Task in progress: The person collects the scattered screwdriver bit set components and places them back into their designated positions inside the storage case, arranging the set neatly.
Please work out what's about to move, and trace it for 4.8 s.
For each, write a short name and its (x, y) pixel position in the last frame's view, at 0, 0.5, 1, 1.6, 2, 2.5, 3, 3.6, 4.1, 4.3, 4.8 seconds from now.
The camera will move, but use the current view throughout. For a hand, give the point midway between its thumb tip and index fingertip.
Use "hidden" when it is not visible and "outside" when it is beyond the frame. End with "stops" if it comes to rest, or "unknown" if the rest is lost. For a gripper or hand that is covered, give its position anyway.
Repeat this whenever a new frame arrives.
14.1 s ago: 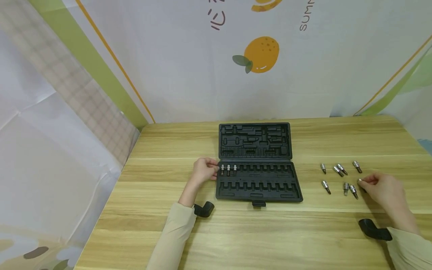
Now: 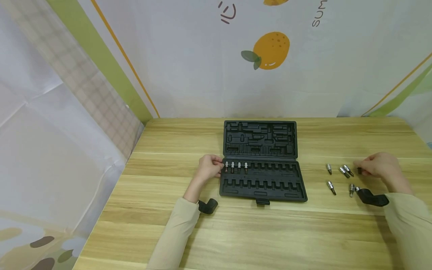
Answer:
silver socket bit with black tip: hidden hidden hidden (326, 167) (317, 167) (308, 167) (296, 165) (282, 166) (268, 165) (262, 166) (253, 166)

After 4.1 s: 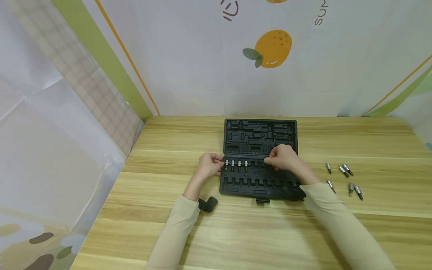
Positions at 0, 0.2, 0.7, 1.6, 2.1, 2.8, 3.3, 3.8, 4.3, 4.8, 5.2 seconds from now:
silver socket bit with black tip: (269, 164) (263, 165) (253, 165) stops
right hand: (266, 163) (261, 163) (253, 165) (252, 163) (253, 165) (254, 165) (253, 166) (253, 165) (258, 163) (267, 159) (276, 157)

